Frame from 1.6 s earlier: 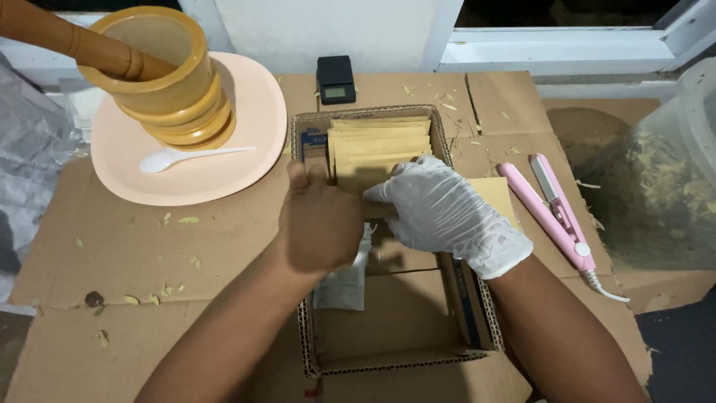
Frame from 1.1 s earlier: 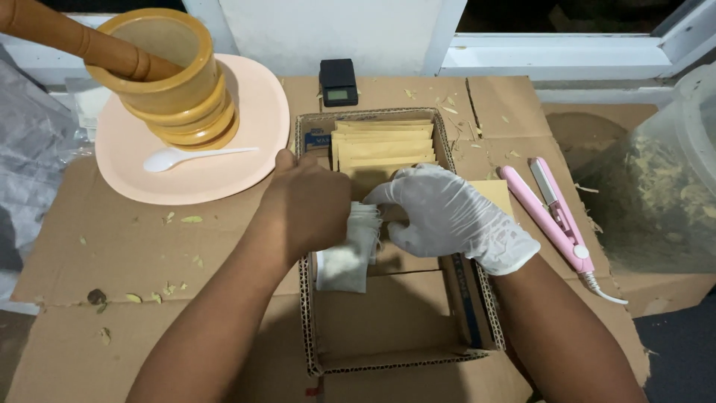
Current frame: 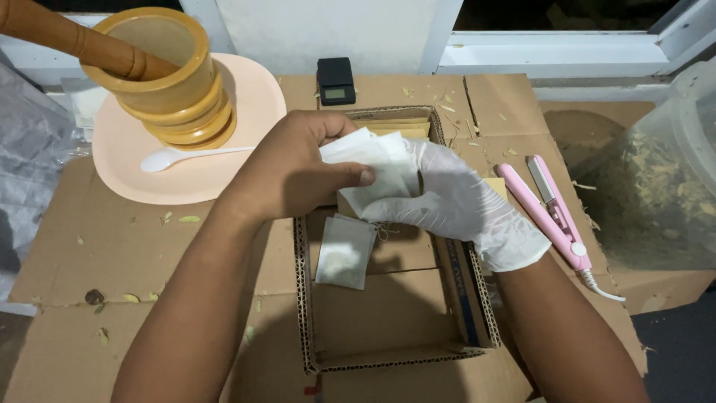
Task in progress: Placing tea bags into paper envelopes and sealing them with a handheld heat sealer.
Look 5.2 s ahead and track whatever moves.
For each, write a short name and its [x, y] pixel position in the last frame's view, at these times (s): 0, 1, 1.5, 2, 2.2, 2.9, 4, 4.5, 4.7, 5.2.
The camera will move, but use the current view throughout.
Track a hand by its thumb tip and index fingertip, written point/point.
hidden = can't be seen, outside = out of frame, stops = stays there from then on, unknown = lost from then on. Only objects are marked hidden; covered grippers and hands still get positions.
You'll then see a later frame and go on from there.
stack of white tea bags: [374, 169] [377, 183] [375, 190] [383, 221] [381, 226] [381, 226] [386, 225] [382, 227] stops
left hand: [371, 179]/[370, 163] [375, 195]/[378, 166] [359, 204]/[375, 164] [372, 221]/[387, 202] [356, 214]/[365, 212] [355, 213]/[371, 209] [351, 207]/[366, 201] [349, 208]/[371, 193] [344, 205]/[368, 187] [344, 198]/[358, 196]
right hand: [363, 215]/[361, 176] [376, 230]/[377, 175] [394, 219]/[384, 192] [410, 221]/[396, 207] [400, 237]/[400, 217] [388, 242]/[391, 203] [412, 225]/[420, 211] [401, 230]/[407, 219] [390, 231]/[396, 224] [387, 221]/[386, 198]

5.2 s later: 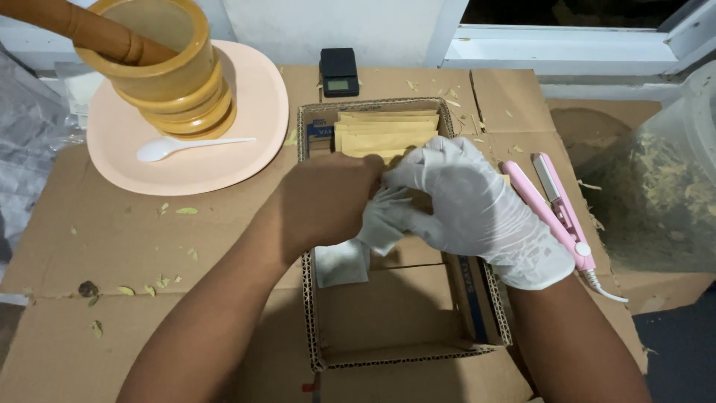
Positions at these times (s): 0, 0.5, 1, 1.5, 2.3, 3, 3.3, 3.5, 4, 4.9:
stack of white tea bags: [384, 218] [374, 216] [384, 201] [387, 179] [402, 158] [402, 159] [412, 161] [412, 163] [409, 162] [412, 174]
white tea bag with string: [341, 255] [341, 255] [341, 255] [341, 255] [341, 255] [341, 255] [341, 255] [341, 255] [348, 253] [361, 204]
left hand: [347, 191]/[361, 188] [360, 198]/[371, 186] [374, 188]/[374, 168] [361, 220]/[391, 124] [384, 225]/[374, 109] [382, 204]/[385, 129] [327, 220]/[327, 239] [324, 219]/[329, 228] [340, 211]/[329, 218] [333, 208]/[330, 193]
right hand: [391, 215]/[390, 191] [371, 243]/[395, 202] [371, 235]/[423, 207] [387, 195]/[402, 205] [401, 166]/[392, 163] [389, 167]/[378, 158] [400, 169]/[411, 147] [402, 168]/[398, 152] [396, 165]/[392, 160] [407, 185]/[399, 168]

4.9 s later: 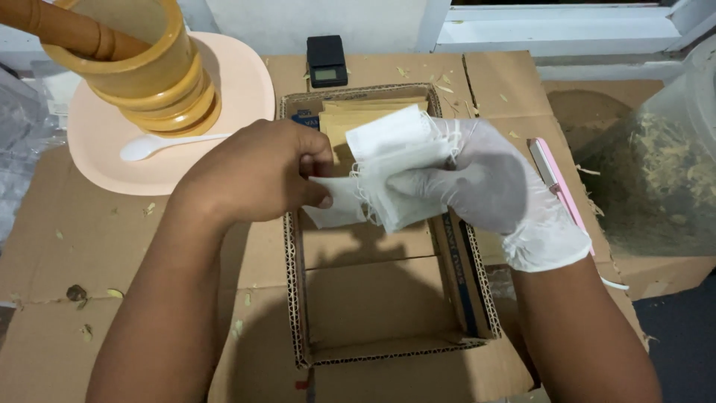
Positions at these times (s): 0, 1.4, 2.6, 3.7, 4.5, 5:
stack of white tea bags: [399, 166] [387, 171] [396, 204] [386, 205] [380, 202] [384, 214]
white tea bag with string: [338, 200] [341, 184] hidden hidden hidden hidden
left hand: [320, 204]/[315, 188] [347, 212]/[384, 118] [369, 192]/[385, 174] [356, 191]/[348, 175] [375, 205]/[354, 148] [358, 181]/[354, 168]
right hand: [394, 178]/[387, 160] [378, 184]/[366, 158] [406, 185]/[379, 149] [402, 188]/[387, 169] [387, 183]/[385, 138] [393, 163]/[389, 156]

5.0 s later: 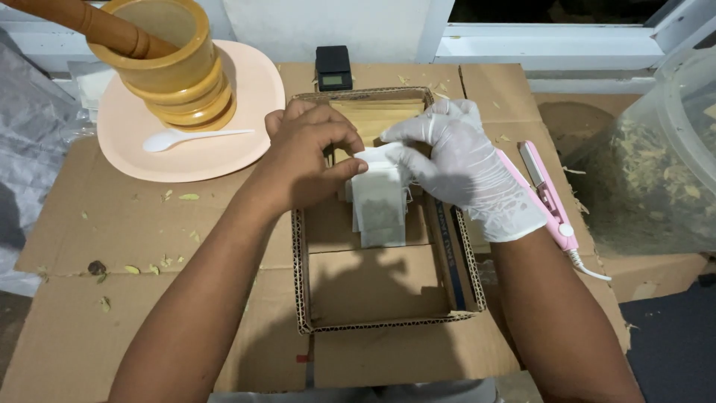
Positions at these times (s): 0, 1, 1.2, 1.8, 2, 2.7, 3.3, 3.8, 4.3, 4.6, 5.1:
pink handheld heat sealer: [540, 197] [540, 197] [540, 197] [540, 197] [540, 197] [540, 197] [540, 197] [540, 197] [553, 179] [570, 173] [493, 134]
white tea bag with string: [378, 163] [388, 141] [390, 137] [383, 167] [380, 187] [384, 204] hidden hidden hidden hidden hidden
left hand: [360, 169]/[357, 157] [372, 148]/[368, 125] [364, 161]/[368, 123] [366, 159]/[363, 135] [362, 176]/[365, 162] [367, 192]/[370, 187] [472, 206]/[461, 128] [539, 228]/[545, 158] [521, 190]/[525, 176] [528, 163]/[536, 158] [440, 154]/[437, 118]
right hand: [391, 153]/[388, 147] [398, 120]/[395, 115] [406, 115]/[408, 103] [394, 143]/[392, 141] [385, 167]/[376, 156] [395, 193]/[392, 181] [455, 171]/[450, 147] [538, 187]/[549, 163] [530, 194]/[543, 173] [552, 200]/[565, 164] [478, 160]/[493, 104]

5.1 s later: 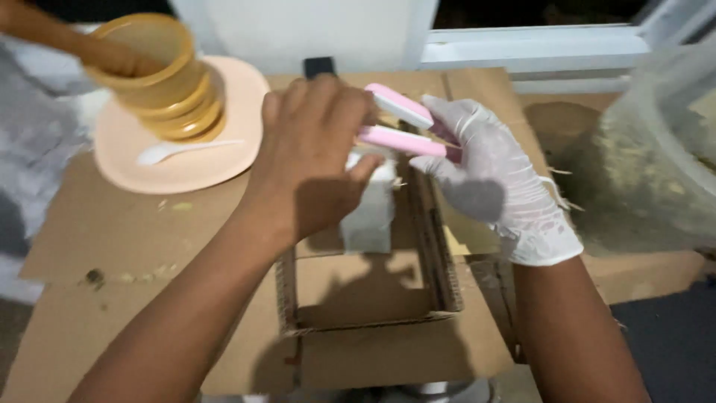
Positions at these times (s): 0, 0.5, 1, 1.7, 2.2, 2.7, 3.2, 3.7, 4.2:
pink handheld heat sealer: [425, 132] [374, 142] [377, 141] [385, 134] [373, 140] [372, 156] [369, 158] [362, 164] [355, 160]
white tea bag with string: hidden [338, 208] [338, 208] [345, 206] [325, 182] [326, 183] [332, 192] stops
left hand: [377, 159]/[366, 124] [323, 215]/[296, 184] [317, 218]/[305, 202] [319, 195]/[321, 208] [298, 177]/[289, 162] [323, 188]/[286, 135] [325, 188]/[318, 180] [328, 189]/[313, 188] [320, 183]/[319, 158]
right hand: [418, 160]/[424, 100] [382, 169]/[370, 110] [379, 168]/[368, 111] [385, 163]/[374, 100] [359, 167]/[358, 114] [363, 173]/[363, 145] [369, 184]/[362, 138] [356, 186]/[354, 148] [357, 174]/[347, 141]

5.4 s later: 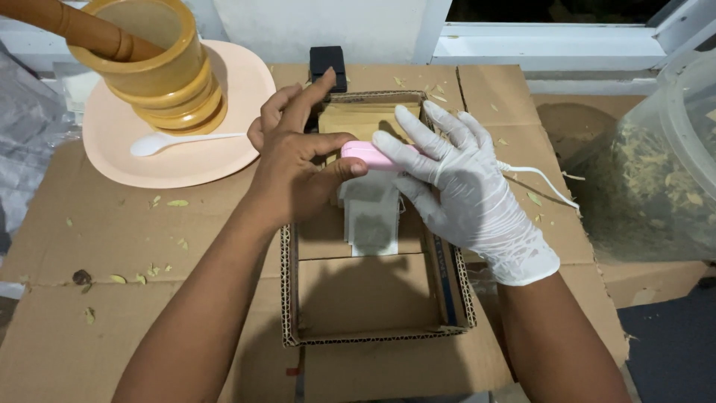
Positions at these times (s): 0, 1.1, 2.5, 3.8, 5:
left hand: [370, 166]/[367, 149] [369, 163]/[368, 150] [365, 165]/[364, 153] [372, 195]/[356, 117] [359, 185]/[352, 135]
right hand: [400, 175]/[380, 138] [396, 180]/[381, 136] [403, 170]/[395, 135] [408, 166]/[407, 139] [408, 169]/[401, 143]

